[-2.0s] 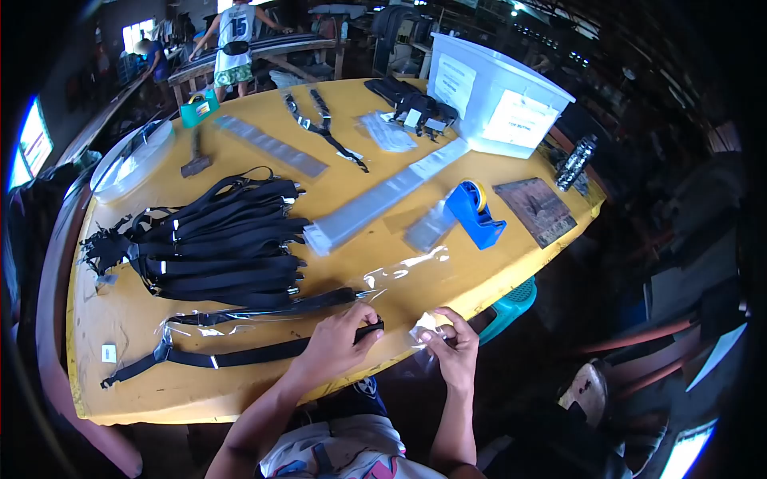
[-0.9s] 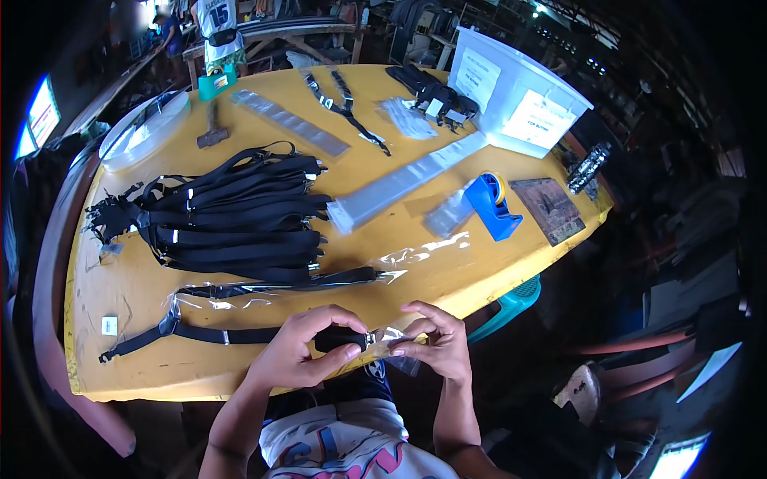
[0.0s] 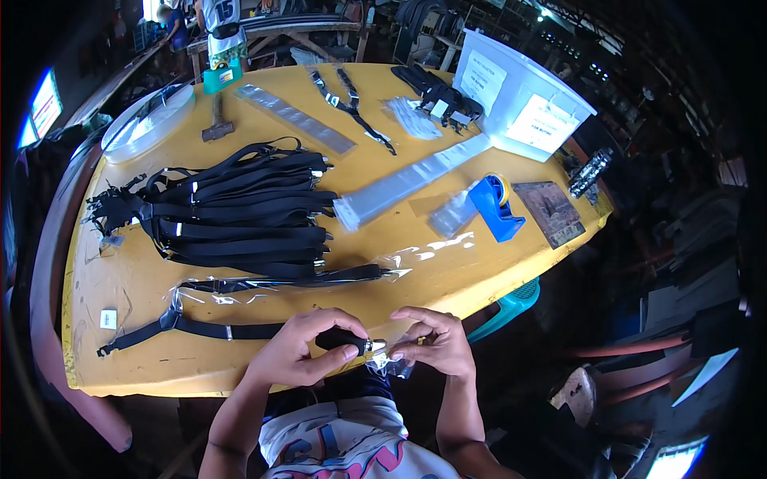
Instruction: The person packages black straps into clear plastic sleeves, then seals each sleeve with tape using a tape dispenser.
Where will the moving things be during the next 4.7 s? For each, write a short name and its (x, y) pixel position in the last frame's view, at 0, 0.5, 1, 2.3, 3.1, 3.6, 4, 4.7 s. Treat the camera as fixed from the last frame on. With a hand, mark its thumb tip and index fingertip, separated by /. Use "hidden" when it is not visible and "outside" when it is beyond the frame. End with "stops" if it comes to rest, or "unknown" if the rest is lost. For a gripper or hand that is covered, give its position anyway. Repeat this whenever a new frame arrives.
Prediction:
clear plastic sleeve: (395, 358) (392, 358) (389, 359) (382, 364) (399, 360) (367, 360) (339, 366) (296, 379)
left hand: (357, 353)/(362, 336) (354, 356)/(361, 339) (349, 358)/(357, 342) (362, 357)/(369, 343) (348, 353)/(340, 341) (314, 348)/(304, 339) (278, 348)/(270, 344) (203, 338)/(200, 339)
right hand: (390, 354)/(388, 314) (387, 355)/(386, 316) (385, 354)/(384, 315) (376, 363)/(370, 312) (390, 358)/(383, 305) (345, 358)/(327, 311) (309, 363)/(291, 319) (242, 360)/(235, 315)

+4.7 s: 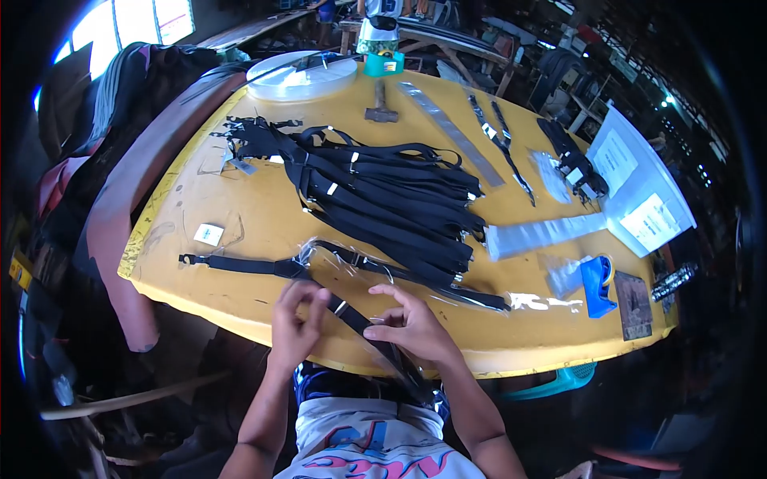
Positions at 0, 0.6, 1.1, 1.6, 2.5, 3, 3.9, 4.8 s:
black Y-shaped strap with white tag: (295, 269) (286, 265) (292, 279) (289, 277) (300, 290) (309, 302) (314, 308) (280, 260)
clear plastic sleeve: (407, 371) (388, 372) (381, 371) (375, 369) (366, 364) (370, 372) (369, 376) (344, 341)
clear plastic sleeve: (437, 287) (437, 287) (437, 287) (437, 287) (437, 287) (455, 300) (461, 300) (451, 288)
left hand: (335, 301)/(329, 300) (313, 287)/(313, 290) (298, 285)/(312, 282) (281, 268)/(298, 272) (313, 305)/(318, 295) (324, 320)/(325, 308) (329, 324)/(331, 312) (280, 263)/(279, 255)
right hand: (366, 336)/(370, 292) (348, 330)/(352, 287) (330, 322)/(335, 275) (326, 327)/(336, 268) (332, 290)/(351, 241) (329, 290)/(311, 273) (337, 320)/(312, 281) (349, 367)/(355, 327)

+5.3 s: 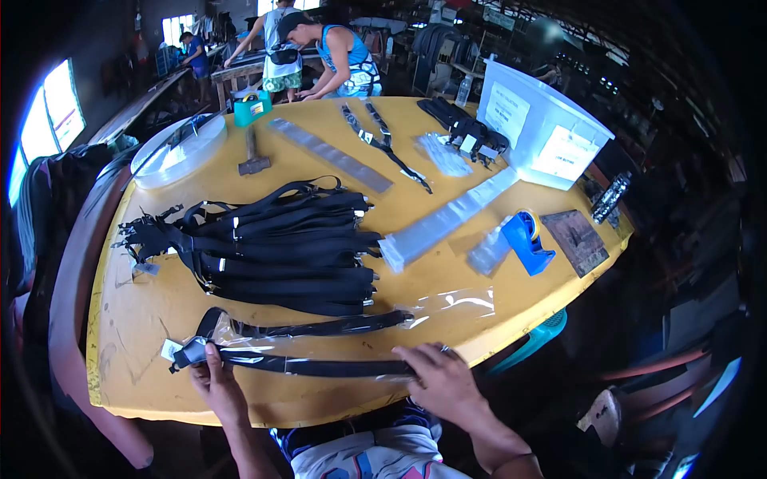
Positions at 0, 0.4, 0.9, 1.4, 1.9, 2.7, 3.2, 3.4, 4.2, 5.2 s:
black Y-shaped strap with white tag: (198, 351) (209, 347) (198, 354) (238, 358) (231, 366) (249, 361) (255, 364) stops
clear plastic sleeve: (324, 368) (352, 340) (343, 356) (354, 354) (368, 354) (379, 359) (377, 361) (372, 362) (358, 369) (354, 367)
clear plastic sleeve: (342, 326) (357, 324) (346, 324) (353, 323) (359, 323) (362, 318) (360, 318) (357, 320) (331, 328) (327, 331)
left hand: (205, 348)/(204, 346) (204, 346)/(209, 353) (196, 356)/(200, 358) (242, 359)/(239, 354) (237, 367)/(235, 361) (237, 358)/(244, 366) (187, 371)/(187, 378) (215, 372)/(210, 370) (253, 376)/(242, 357) (259, 379)/(251, 355)
right hand: (412, 378)/(399, 347) (459, 317)/(446, 293) (386, 347)/(386, 315) (445, 316)/(434, 293) (290, 394)/(287, 332) (273, 388)/(261, 349) (274, 385)/(263, 351) (271, 382)/(262, 349) (263, 362)/(245, 347) (260, 358)/(240, 345)

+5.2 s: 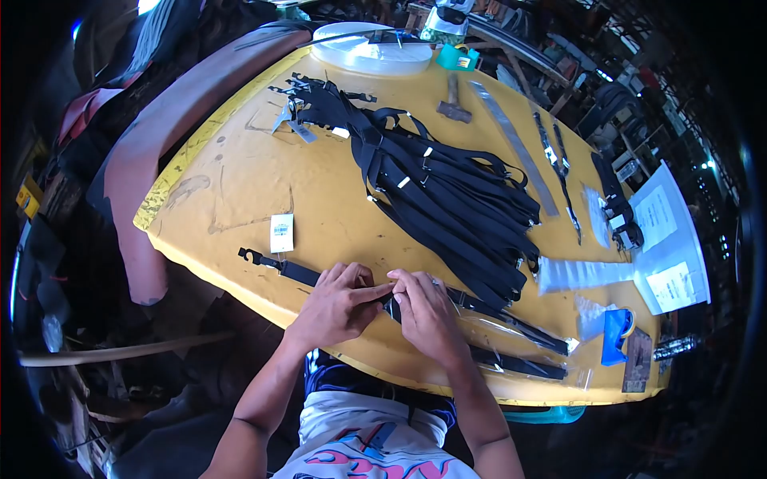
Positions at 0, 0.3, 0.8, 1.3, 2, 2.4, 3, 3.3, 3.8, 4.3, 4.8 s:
left hand: (382, 314)/(391, 288) (386, 311)/(390, 293) (380, 313)/(384, 287) (380, 313)/(383, 293) (383, 314)/(389, 290) (383, 314)/(391, 292) (368, 322)/(384, 308) (375, 317)/(384, 298) (382, 307)/(390, 297) stops

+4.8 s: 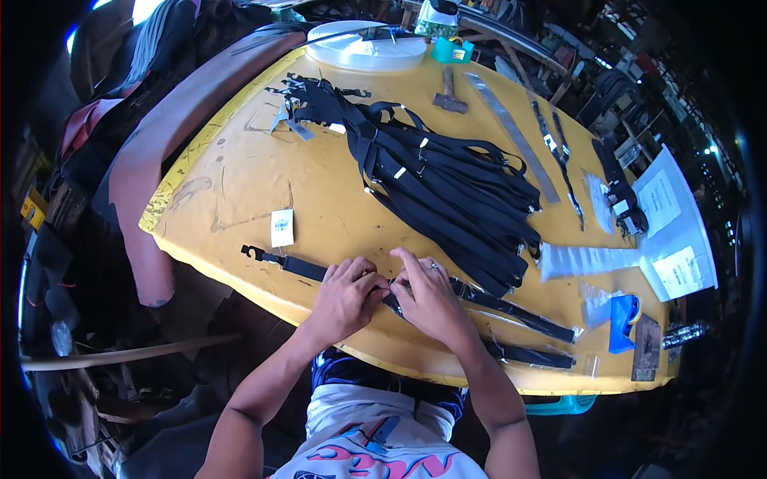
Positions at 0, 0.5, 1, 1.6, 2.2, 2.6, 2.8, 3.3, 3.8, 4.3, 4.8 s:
clear plastic sleeve: (494, 350) (489, 349) (487, 352) (481, 349) (469, 345) (465, 345) (462, 343) (464, 342) (448, 338) stops
clear plastic sleeve: (496, 304) (495, 306) (494, 307) (490, 305) (483, 300) (481, 300) (478, 300) (478, 299) (463, 300) stops
left hand: (383, 295)/(384, 286) (385, 296)/(383, 288) (384, 298)/(379, 286) (384, 293)/(373, 290) (376, 292)/(358, 285) (379, 292)/(381, 282) (382, 293)/(387, 285) (365, 304)/(388, 290) (362, 305)/(385, 290) (359, 300)/(377, 285) (384, 313)/(391, 286)
right hand: (396, 286)/(394, 252) (397, 286)/(402, 250) (395, 288)/(393, 261) (396, 288)/(401, 256) (395, 287)/(401, 244) (398, 285)/(406, 243) (394, 287)/(403, 247) (394, 287)/(406, 246) (545, 314)/(561, 294) (641, 344)/(644, 341) (632, 331)/(632, 327)

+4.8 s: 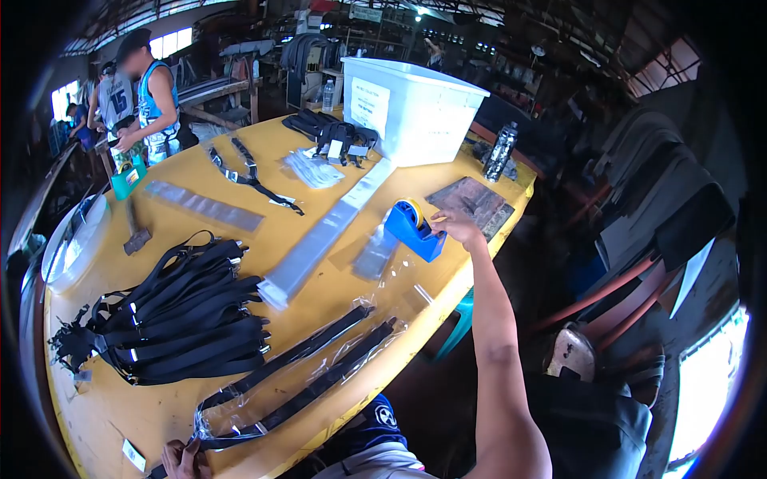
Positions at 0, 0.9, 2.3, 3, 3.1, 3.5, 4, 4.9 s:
clear plastic sleeve: (324, 383) (324, 383) (324, 383) (324, 383) (324, 383) (324, 383) (324, 383) (357, 362)
clear plastic sleeve: (300, 351) (300, 351) (300, 351) (300, 351) (300, 351) (300, 351) (300, 351) (327, 331)
piece of clear tape: hidden hidden (433, 243) (437, 245) (437, 246) (442, 262) (251, 371) (193, 437)
right hand: (431, 224)/(430, 219) (428, 247)/(433, 219) (443, 248)/(447, 238) (440, 250)/(447, 241) (438, 251)/(446, 239) (445, 261)/(450, 249) (251, 362)/(246, 356) (191, 437)/(191, 437)

